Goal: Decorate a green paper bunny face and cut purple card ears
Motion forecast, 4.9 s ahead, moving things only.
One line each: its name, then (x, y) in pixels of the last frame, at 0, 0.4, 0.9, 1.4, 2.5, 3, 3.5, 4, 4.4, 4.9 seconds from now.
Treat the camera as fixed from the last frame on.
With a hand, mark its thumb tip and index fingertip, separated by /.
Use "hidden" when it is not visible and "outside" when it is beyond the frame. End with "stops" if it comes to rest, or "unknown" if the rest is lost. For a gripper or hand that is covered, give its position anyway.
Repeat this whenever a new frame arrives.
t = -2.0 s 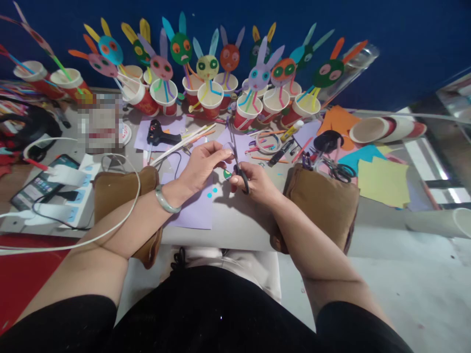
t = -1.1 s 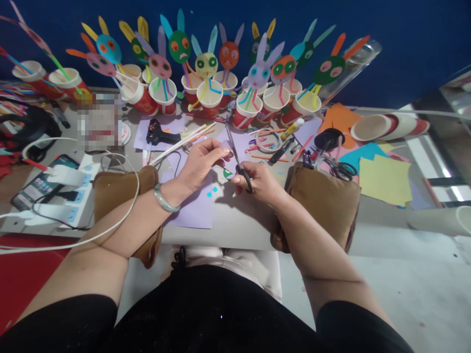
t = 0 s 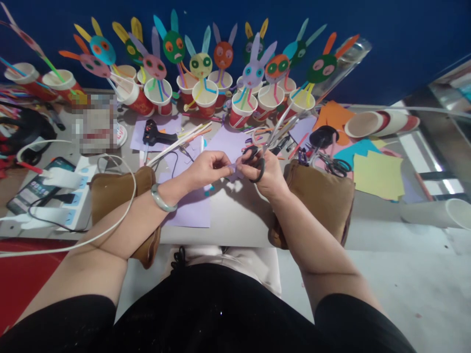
black-handled scissors: (263, 153) (264, 153) (234, 163) stops
small purple paper cutout: (233, 168) (233, 161) (225, 154) (225, 154) (225, 153) (224, 153) stops
left hand: (239, 172)/(227, 171) (242, 167)/(230, 167) (232, 151)/(219, 156) (230, 151)/(217, 155) (228, 151)/(216, 154) (227, 149)/(215, 153) stops
right hand: (232, 166)/(246, 158) (233, 160)/(247, 157) (218, 176)/(230, 172) (219, 178)/(229, 177) (221, 177)/(234, 178) (222, 177)/(236, 179) stops

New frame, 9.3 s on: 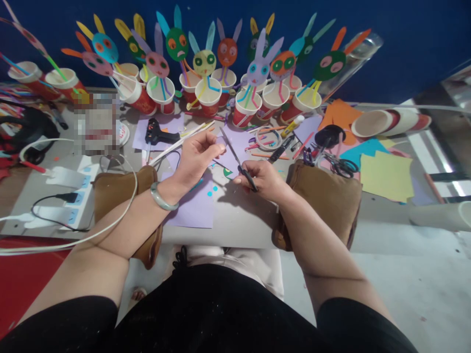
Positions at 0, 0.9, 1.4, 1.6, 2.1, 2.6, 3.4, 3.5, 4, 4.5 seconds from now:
black-handled scissors: (241, 166) (269, 153) (268, 153) (268, 153) (255, 151) (243, 163) (240, 166) (240, 166) (240, 166) (260, 153)
small purple paper cutout: (223, 148) (233, 163) (237, 162) (239, 165) (233, 154) (227, 152) stops
left hand: (228, 142)/(215, 149) (237, 156)/(228, 162) (238, 151)/(231, 166) (244, 169)/(233, 167) (235, 155)/(226, 156) (227, 152)/(217, 149) stops
right hand: (227, 180)/(247, 181) (235, 164)/(250, 161) (235, 166)/(251, 159) (235, 164)/(251, 157) (232, 167)/(245, 165) (230, 179)/(245, 179) (229, 185)/(247, 183) (229, 185)/(248, 183) (230, 186)/(247, 183) (233, 165)/(251, 168)

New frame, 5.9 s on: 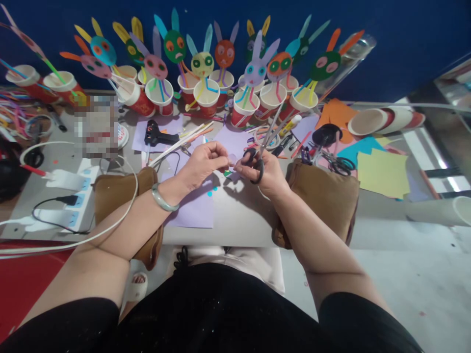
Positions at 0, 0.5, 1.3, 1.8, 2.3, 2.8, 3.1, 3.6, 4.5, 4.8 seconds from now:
black-handled scissors: (261, 153) (266, 152) (239, 167) (239, 167) (240, 165) (263, 154) (265, 153) (270, 149) (268, 150) (265, 152)
small purple paper cutout: (232, 160) (238, 164) (228, 155) (228, 155) (229, 154) (235, 169) (237, 168) (235, 162) stops
left hand: (237, 161)/(225, 158) (243, 166)/(231, 165) (228, 157)/(223, 157) (228, 156)/(223, 156) (228, 154)/(223, 154) (241, 171)/(231, 170) (244, 170)/(231, 169) (240, 149)/(231, 165) (235, 158)/(230, 163) (239, 156)/(230, 166)
right hand: (231, 170)/(245, 161) (234, 164)/(249, 160) (228, 187)/(246, 182) (229, 187)/(246, 182) (230, 183)/(248, 181) (230, 172)/(246, 164) (232, 171)/(248, 163) (237, 162)/(252, 158) (239, 161)/(249, 156) (234, 167)/(249, 158)

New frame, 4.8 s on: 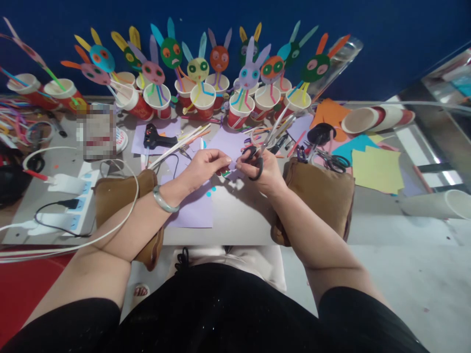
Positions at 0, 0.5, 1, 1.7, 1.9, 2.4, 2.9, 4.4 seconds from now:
black-handled scissors: (261, 152) (261, 152) (239, 162) (236, 164) (236, 164) (257, 148) (250, 152) (257, 150)
small purple paper cutout: (233, 164) (235, 163) (227, 154) (225, 152) (225, 152) (231, 174) hidden hidden
purple card sheet: (229, 143) (229, 143) (229, 143) (229, 143) (229, 143) (229, 143) (230, 153) (230, 150)
left hand: (236, 156)/(228, 166) (239, 163)/(229, 164) (232, 150)/(222, 151) (227, 150)/(221, 150) (227, 151)/(221, 150) (229, 175)/(231, 176) (224, 176)/(226, 177) (226, 173)/(227, 172)
right hand: (231, 167)/(245, 158) (231, 165)/(246, 159) (229, 176)/(238, 179) (227, 182)/(243, 179) (226, 182)/(243, 180) (234, 157)/(250, 158) (241, 165)/(246, 158) (240, 155)/(252, 151)

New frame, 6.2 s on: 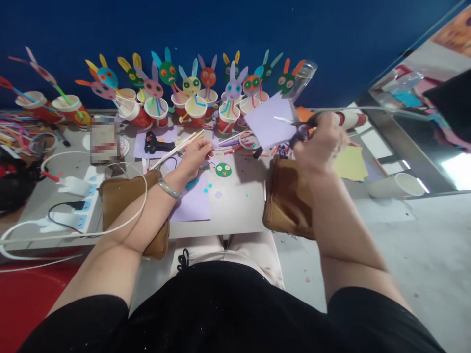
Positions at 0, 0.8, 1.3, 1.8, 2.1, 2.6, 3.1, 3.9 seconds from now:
black-handled scissors: (303, 126) (304, 133) (248, 147) (252, 149) (257, 148) (256, 151) stops
purple card sheet: (271, 122) (328, 152) stops
left hand: (213, 145)/(211, 148) (217, 140)/(214, 143) (228, 157)/(228, 158) (232, 161)/(232, 163) (239, 162)/(227, 162) (235, 157)/(226, 165) stops
right hand: (296, 135)/(299, 121) (273, 146)/(289, 144) (232, 155)/(239, 157) (234, 161)/(241, 155) (233, 160)/(245, 154) (230, 164)/(245, 158) stops

